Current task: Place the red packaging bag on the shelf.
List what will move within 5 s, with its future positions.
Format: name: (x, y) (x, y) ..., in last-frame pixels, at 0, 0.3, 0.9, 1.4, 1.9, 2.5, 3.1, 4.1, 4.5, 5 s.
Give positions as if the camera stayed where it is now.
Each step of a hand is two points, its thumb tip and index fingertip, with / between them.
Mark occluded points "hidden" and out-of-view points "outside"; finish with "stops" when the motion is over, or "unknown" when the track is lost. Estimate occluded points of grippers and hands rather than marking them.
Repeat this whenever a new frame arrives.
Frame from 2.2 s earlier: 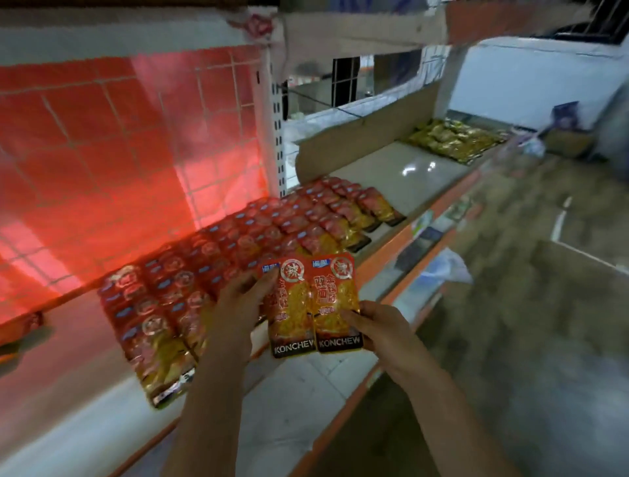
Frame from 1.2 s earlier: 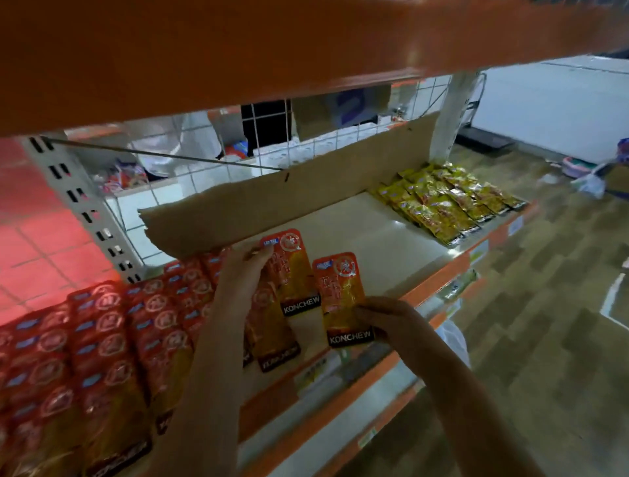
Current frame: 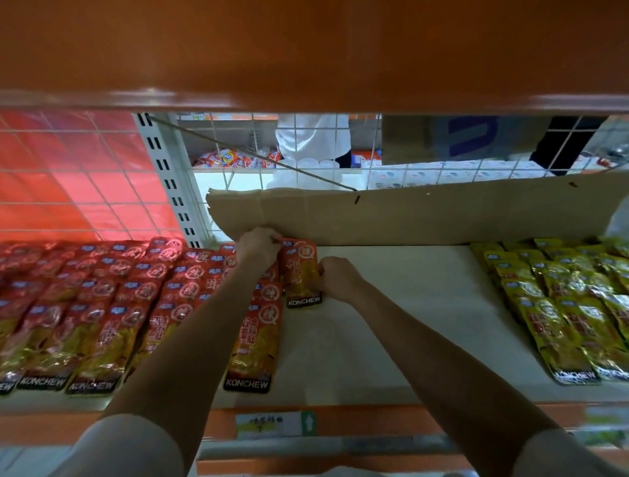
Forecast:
left hand: (278, 238)/(280, 236) (277, 239)/(279, 237) (274, 244)/(263, 238) (62, 313)/(32, 294) outside outside outside outside outside outside
right hand: (305, 280)/(317, 279) (302, 280)/(320, 281) (301, 253)/(308, 246) (92, 309)/(88, 280) outside outside outside outside outside outside

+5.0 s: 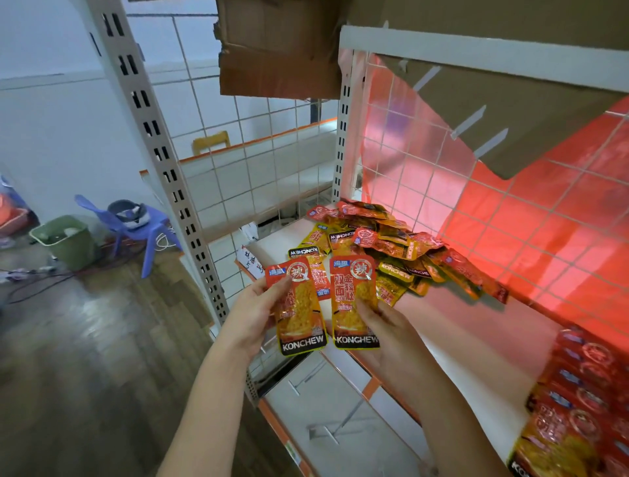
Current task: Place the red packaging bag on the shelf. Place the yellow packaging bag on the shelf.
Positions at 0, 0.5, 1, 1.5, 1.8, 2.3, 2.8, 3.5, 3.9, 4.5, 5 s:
red KONCHEW snack packet: (297, 306) (332, 314) (372, 313) outside outside hidden hidden hidden hidden hidden hidden
red KONCHEW snack packet: (354, 301) (386, 315) (428, 348) outside hidden hidden hidden hidden hidden hidden hidden
left hand: (293, 277)/(300, 277) (325, 282)/(331, 287) (383, 282)/(386, 289) outside outside unknown
right hand: (352, 305)/(340, 301) (380, 337)/(384, 335) (412, 364)/(420, 375) outside unknown

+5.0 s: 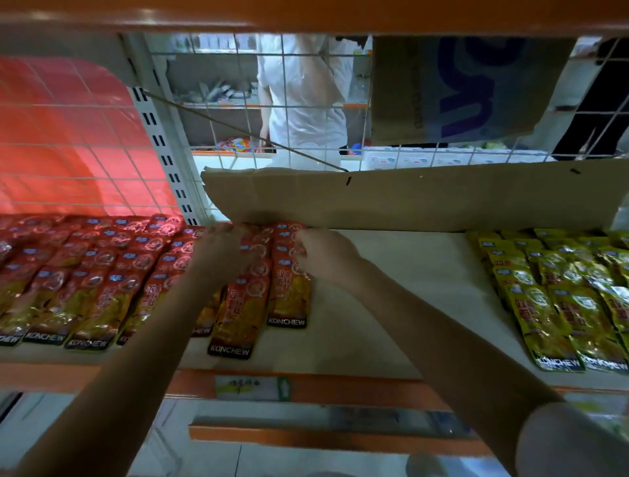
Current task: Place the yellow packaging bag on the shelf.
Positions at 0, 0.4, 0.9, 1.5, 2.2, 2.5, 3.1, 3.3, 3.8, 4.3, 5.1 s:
left hand: (259, 248)/(246, 232) (117, 274)/(95, 247) outside outside outside outside outside outside outside outside outside
right hand: (292, 251)/(301, 249) (138, 269)/(135, 249) outside outside outside outside outside outside outside outside outside

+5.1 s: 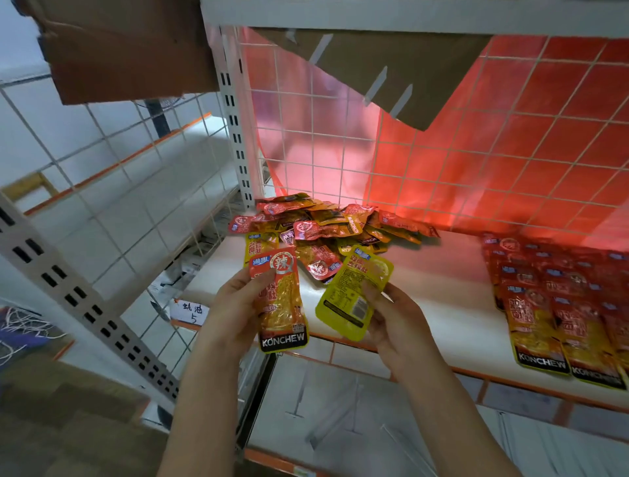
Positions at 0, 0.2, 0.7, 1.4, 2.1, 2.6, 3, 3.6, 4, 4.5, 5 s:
red KONCHEW snack packet: (278, 300) (279, 299) (294, 301) (476, 347) outside outside outside outside outside stops
yellow KONCHEW snack packet: (354, 293) (351, 298) (358, 300) (564, 365) outside outside outside outside outside outside outside
left hand: (275, 272)/(281, 264) (278, 272)/(281, 264) (294, 273)/(296, 263) (465, 309)/(465, 306) outside outside outside outside outside outside outside
right hand: (357, 284)/(353, 275) (352, 286)/(341, 283) (367, 284)/(338, 287) (551, 376)/(519, 363) outside outside outside outside outside outside outside

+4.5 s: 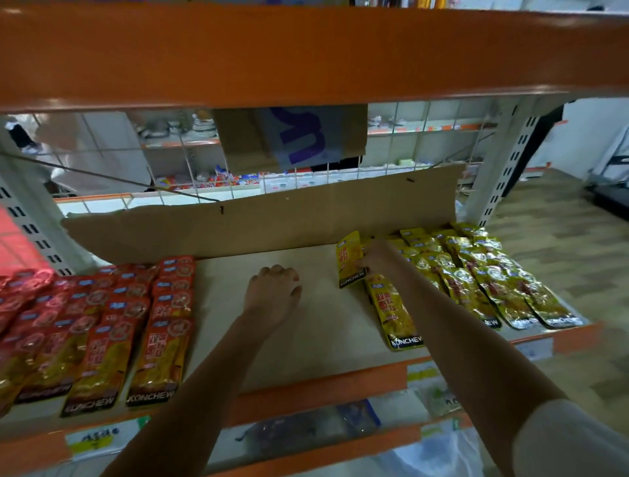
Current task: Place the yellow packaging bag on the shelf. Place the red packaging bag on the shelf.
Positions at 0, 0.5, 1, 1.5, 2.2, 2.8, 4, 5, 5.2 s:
yellow KONCHEW snack packet: (351, 259) (343, 256) (339, 259) stops
left hand: (298, 280)/(296, 272) (305, 275)/(302, 267) (319, 276)/(315, 267) (320, 272)/(315, 260) (112, 304)/(98, 275) outside outside outside outside
right hand: (353, 264)/(359, 260) (356, 247)/(359, 240) (353, 254)/(356, 248) (342, 252)/(352, 237) (147, 294)/(154, 278) outside outside outside outside

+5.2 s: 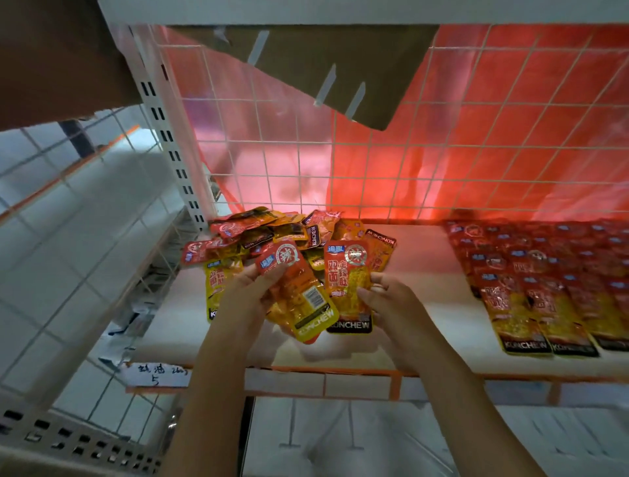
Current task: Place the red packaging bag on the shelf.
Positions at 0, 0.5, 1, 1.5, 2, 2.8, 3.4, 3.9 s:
red KONCHEW snack packet: (298, 291) (297, 286) (283, 299) (312, 299) (474, 310) outside outside outside
red KONCHEW snack packet: (348, 286) (346, 285) (348, 287) (366, 291) (537, 328) outside outside outside
red KONCHEW snack packet: (295, 329) (306, 317) (306, 317) (306, 317) (306, 317) hidden hidden hidden
left hand: (285, 268)/(290, 261) (277, 258)/(291, 256) (283, 251)/(301, 244) (309, 247)/(308, 261) (459, 267)/(465, 270) outside outside outside
right hand: (358, 291)/(349, 282) (353, 288)/(346, 277) (353, 297)/(347, 276) (373, 306)/(368, 285) (541, 348)/(548, 337) outside outside outside

